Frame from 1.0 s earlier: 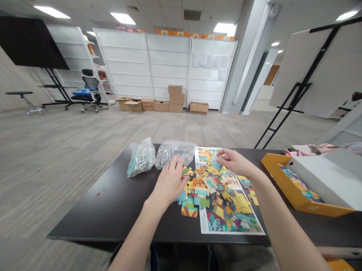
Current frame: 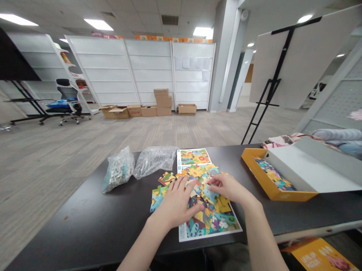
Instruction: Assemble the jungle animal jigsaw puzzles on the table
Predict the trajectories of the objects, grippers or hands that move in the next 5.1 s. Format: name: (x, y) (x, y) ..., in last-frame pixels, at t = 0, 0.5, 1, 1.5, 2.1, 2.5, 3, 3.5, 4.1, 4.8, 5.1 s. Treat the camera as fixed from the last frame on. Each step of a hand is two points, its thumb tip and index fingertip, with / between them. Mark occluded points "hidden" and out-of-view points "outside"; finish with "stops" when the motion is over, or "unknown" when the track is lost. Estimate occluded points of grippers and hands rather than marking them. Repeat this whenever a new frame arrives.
light blue puzzle piece with yellow edge: (210, 193) (214, 193) (213, 191) (201, 188) (193, 187) (196, 188) (178, 186) (145, 197) (142, 203) (139, 204) (139, 204)
yellow puzzle piece with brown marks: hidden hidden hidden hidden hidden hidden hidden hidden hidden (204, 175) (194, 196)
left hand: (202, 207)/(198, 182) (203, 207)/(205, 187) (203, 208)/(204, 186) (197, 188)/(196, 182) (197, 196)/(194, 179) (196, 196)/(194, 183) (177, 187)/(180, 178) (148, 194)/(149, 186) (144, 197)/(147, 190) (178, 186)/(178, 185) (185, 189)/(186, 187)
right hand: (209, 188)/(209, 187) (212, 189)/(215, 189) (211, 186)/(213, 188) (201, 178)/(200, 180) (198, 186)/(201, 186) (200, 196)/(208, 194) (228, 174)/(227, 178) (228, 181)/(228, 177) (200, 174)/(198, 171) (205, 180)/(207, 176) (196, 206)/(196, 198)

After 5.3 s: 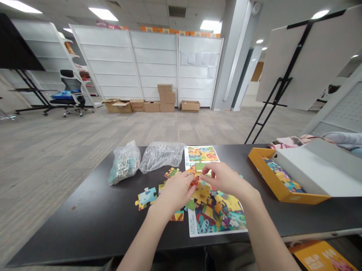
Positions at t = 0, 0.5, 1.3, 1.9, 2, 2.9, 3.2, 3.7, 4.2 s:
green puzzle piece with cream edge: hidden (199, 165) (194, 173) (222, 167) (233, 160) (234, 160) (235, 161) stops
left hand: (195, 186)/(195, 185) (192, 178)/(194, 178) (193, 171)/(189, 164) (210, 184)/(206, 178) (217, 199)/(212, 180) (211, 207)/(207, 183) (208, 205)/(205, 182) (206, 206)/(204, 183) (205, 204)/(204, 183)
right hand: (200, 176)/(202, 178) (197, 170)/(202, 167) (201, 176)/(199, 163) (224, 160)/(222, 158) (234, 153)/(233, 153) (228, 162)/(230, 160) (231, 164)/(231, 162) (232, 164)/(233, 162) (230, 161)/(230, 160)

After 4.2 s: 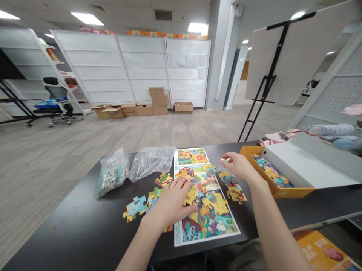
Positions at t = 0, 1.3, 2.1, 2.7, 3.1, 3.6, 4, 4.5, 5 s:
yellow puzzle piece with brown marks: (191, 196) (180, 189) (177, 188) (176, 187) (165, 189) (132, 198) (130, 202) (127, 205) (127, 205)
yellow and blue patterned puzzle piece: hidden hidden (213, 191) (226, 166) (226, 178) (221, 190) (223, 189) (224, 185) (224, 186)
left hand: (196, 208)/(195, 186) (187, 198)/(183, 182) (184, 195)/(180, 184) (183, 195)/(180, 180) (179, 203)/(173, 186) (142, 204)/(141, 188) (142, 209)/(142, 191) (152, 191)/(149, 184) (170, 190)/(167, 185)
right hand: (221, 161)/(221, 159) (215, 216)/(210, 192) (212, 203)/(213, 194) (228, 159)/(229, 157) (223, 169)/(222, 167) (216, 183)/(217, 184) (219, 185)/(221, 185) (222, 184)/(222, 185) (221, 184)/(219, 183)

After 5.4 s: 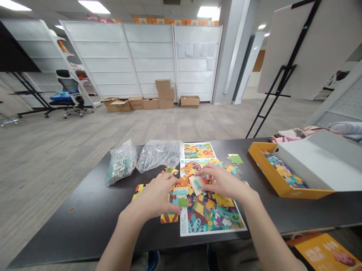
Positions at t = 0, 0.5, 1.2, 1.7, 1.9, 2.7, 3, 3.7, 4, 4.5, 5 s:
teal, green and white puzzle piece: (180, 197) (178, 196) (146, 184) (155, 176) stops
cream puzzle piece with teal arch: (197, 184) (196, 184) (194, 185) (184, 194) (162, 216) hidden hidden hidden (151, 209) stops
dark blue puzzle piece with cream edge: hidden hidden hidden (198, 187) (198, 187) (197, 186) (198, 186) (204, 173) (209, 177) (211, 178) (175, 204)
red and yellow patterned puzzle piece: hidden hidden hidden hidden hidden hidden hidden hidden (190, 209) (184, 205) (156, 182)
left hand: (180, 212)/(180, 186) (178, 210)/(179, 190) (151, 192)/(149, 180) (154, 183)/(157, 177) (155, 180)/(159, 176) (189, 199)/(184, 184) (183, 195)/(185, 180) (187, 196)/(186, 179) (190, 225)/(195, 205) (188, 225)/(194, 197) (160, 185)/(163, 166)
right hand: (203, 187)/(196, 177) (202, 193)/(195, 177) (202, 188)/(198, 183) (195, 196)/(191, 193) (175, 221)/(174, 215) (202, 192)/(197, 182) (201, 190)/(196, 184) (204, 178)/(206, 172) (211, 183)/(211, 176) (210, 183)/(212, 178) (178, 212)/(178, 200)

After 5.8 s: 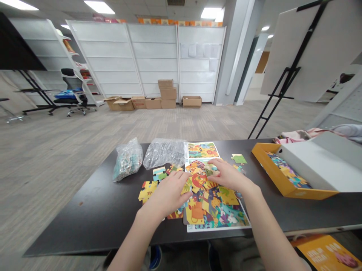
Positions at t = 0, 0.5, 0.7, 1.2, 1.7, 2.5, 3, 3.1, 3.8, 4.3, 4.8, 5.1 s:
cream puzzle piece with green and teal patches: (212, 171) (211, 171) (211, 171) (210, 174) (203, 172) (202, 171) (221, 159) (226, 158) (229, 158) stops
left hand: (190, 192)/(191, 178) (195, 192)/(194, 179) (194, 193)/(194, 179) (201, 184)/(195, 172) (202, 175)/(200, 164) (204, 181)/(206, 163) (226, 166)/(220, 155) (229, 164)/(224, 154) (230, 162)/(228, 158) (228, 161)/(230, 163) (227, 161)/(230, 162) (225, 160)/(227, 160)
right hand: (209, 177)/(207, 166) (207, 176)/(206, 165) (209, 176)/(206, 165) (210, 167)/(210, 164) (209, 173)/(210, 173) (208, 171)/(211, 173) (241, 151)/(237, 152) (239, 152)/(235, 152) (236, 158)/(233, 157) (239, 158)/(233, 157) (235, 159)/(233, 158) (233, 159)/(233, 156)

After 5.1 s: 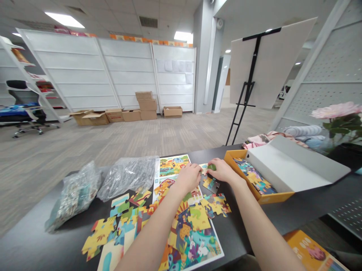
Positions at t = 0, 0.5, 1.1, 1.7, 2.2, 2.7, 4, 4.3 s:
cream puzzle piece with green and teal patches: (203, 169) (202, 168) (202, 168) (201, 169) (202, 169) (202, 170) (182, 166) (178, 166)
left hand: (199, 174)/(202, 172) (197, 174)/(202, 173) (197, 174)/(201, 173) (201, 174)/(199, 163) (202, 174)/(200, 164) (202, 173)/(199, 164) (179, 170)/(182, 164) (177, 170)/(180, 167)

